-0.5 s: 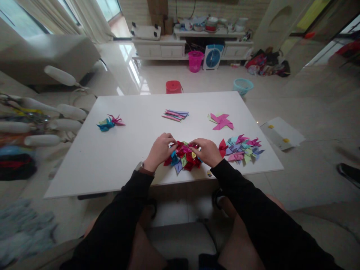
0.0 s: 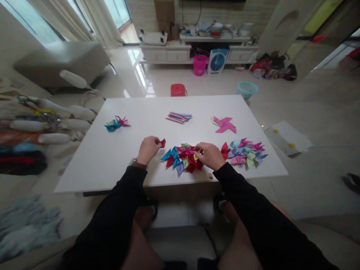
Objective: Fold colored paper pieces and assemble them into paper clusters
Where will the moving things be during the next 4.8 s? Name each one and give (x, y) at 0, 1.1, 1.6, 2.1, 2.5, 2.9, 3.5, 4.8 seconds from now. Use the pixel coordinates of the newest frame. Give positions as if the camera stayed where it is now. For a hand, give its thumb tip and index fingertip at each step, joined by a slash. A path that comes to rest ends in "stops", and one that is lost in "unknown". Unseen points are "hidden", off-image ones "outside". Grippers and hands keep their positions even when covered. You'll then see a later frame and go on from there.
red folded paper piece: (163, 143) (171, 146) (171, 146) (171, 146) (171, 146) hidden hidden hidden
pink origami crane: (123, 121) (123, 121) (123, 121) (125, 120) (179, 123) (196, 144) (197, 144) (198, 142)
right hand: (195, 152)/(195, 153) (201, 155)/(201, 159) (199, 158)/(198, 161) (197, 158)/(197, 161) (203, 150)/(202, 152) (204, 151)/(202, 145) (199, 146)/(198, 144) (199, 145)/(199, 145)

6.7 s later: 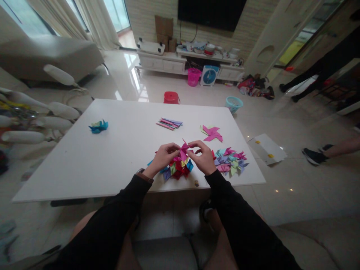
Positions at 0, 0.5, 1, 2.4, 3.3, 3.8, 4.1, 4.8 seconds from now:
pink origami crane: (184, 151) (186, 158) (185, 159) (186, 156) (203, 148) (229, 144) (221, 144) (218, 149)
left hand: (182, 152)/(182, 152) (184, 158)/(185, 158) (184, 158)/(184, 158) (184, 157)/(184, 157) (179, 155)/(180, 149) (170, 153)/(172, 150) (166, 151)/(169, 148) (161, 152)/(164, 150)
right hand: (188, 150)/(188, 147) (187, 149)/(190, 150) (188, 148)/(190, 145) (191, 146)/(192, 146) (203, 146)/(202, 147) (231, 141)/(230, 141) (222, 141)/(223, 141) (221, 141)/(222, 141)

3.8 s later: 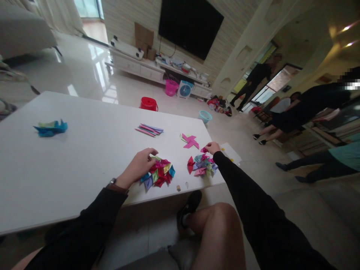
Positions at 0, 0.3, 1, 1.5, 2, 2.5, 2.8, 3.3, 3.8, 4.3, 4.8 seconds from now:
pink origami crane: (205, 150) (198, 150) (196, 155) hidden hidden hidden hidden hidden hidden hidden hidden
blue origami crane: (60, 127) (60, 127) (60, 127) (60, 127) (61, 129) (106, 127) (156, 153) (164, 156) (164, 159) (165, 160) (164, 163)
left hand: (157, 159)/(158, 156) (152, 157)/(156, 154) (148, 158)/(151, 156) (111, 146)/(117, 142) (60, 141)/(68, 137) (76, 140)/(83, 138) (127, 157)/(130, 154) (164, 161)/(164, 159) (162, 163)/(164, 161) (162, 164)/(164, 163) (160, 165)/(164, 163)
right hand: (206, 148)/(205, 148) (199, 148)/(199, 148) (198, 148)/(199, 147) (128, 138)/(127, 138) (56, 138)/(52, 134) (99, 129)/(100, 128) (160, 157)/(157, 157) (167, 161)/(164, 161) (169, 160)/(174, 157) (158, 166)/(166, 152) (168, 157)/(167, 156)

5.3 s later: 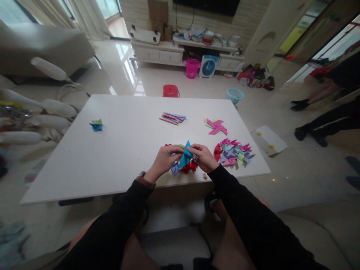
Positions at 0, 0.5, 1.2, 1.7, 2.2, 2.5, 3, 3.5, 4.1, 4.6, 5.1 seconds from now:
blue origami crane: (186, 154) (185, 149) (187, 151) (185, 153) (184, 149) (183, 148) (184, 148) (186, 148) (245, 134) (233, 148) (233, 146)
left hand: (183, 154)/(187, 155) (182, 152)/(186, 151) (184, 154)/(188, 155) (183, 154)/(188, 155) (181, 152)/(185, 152) (182, 152)/(183, 151) (183, 153)/(183, 153) (183, 154)/(183, 148) (178, 149)/(177, 144) (176, 149)/(176, 144) (161, 144)/(163, 141)
right hand: (187, 148)/(188, 151) (188, 145)/(190, 150) (188, 146)/(193, 153) (185, 146)/(192, 153) (193, 140)/(191, 147) (188, 149)/(188, 142) (183, 154)/(184, 145) (190, 148)/(191, 149) (249, 136)/(249, 137) (239, 147)/(238, 147) (219, 128)/(217, 127)

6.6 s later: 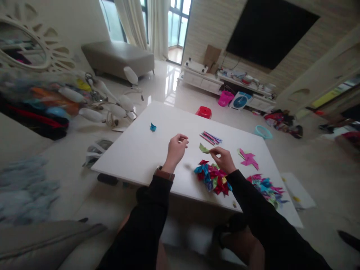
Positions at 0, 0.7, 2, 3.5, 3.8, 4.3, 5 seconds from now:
light green folded paper piece: (204, 149) (235, 167) (231, 162) (192, 158) (195, 161) (198, 164) (197, 164)
left hand: (187, 141)/(188, 139) (237, 168)/(235, 166) (230, 165)/(229, 165) (192, 160)/(191, 161) (195, 162)/(195, 161) (200, 164)/(198, 164) (181, 151)/(179, 149)
right hand: (211, 153)/(209, 153) (242, 172)/(237, 171) (234, 172)/(231, 164) (241, 177)/(239, 174) (241, 178)/(240, 177) (247, 179)/(246, 179) (247, 179)/(245, 179)

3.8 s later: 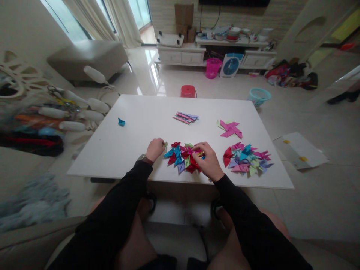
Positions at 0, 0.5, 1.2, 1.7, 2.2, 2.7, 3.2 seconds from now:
small blue folded paper piece: (121, 122) (121, 122) (121, 122) (121, 123) (131, 123) (184, 139) (182, 138)
left hand: (163, 147)/(164, 146) (168, 147)/(169, 148) (145, 140)/(144, 139) (123, 127)/(119, 124) (129, 126)/(129, 126) (180, 139)/(181, 141) (179, 139)/(179, 133)
right hand: (194, 153)/(191, 152) (199, 153)/(196, 153) (198, 153)/(196, 154) (196, 151)/(194, 154) (199, 148)/(198, 150) (204, 151)/(202, 152) (210, 148)/(207, 149)

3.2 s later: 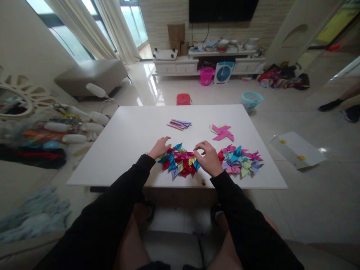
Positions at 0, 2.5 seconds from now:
left hand: (171, 145)/(171, 139) (150, 154)/(150, 148)
right hand: (196, 151)/(194, 152) (162, 170)/(165, 152)

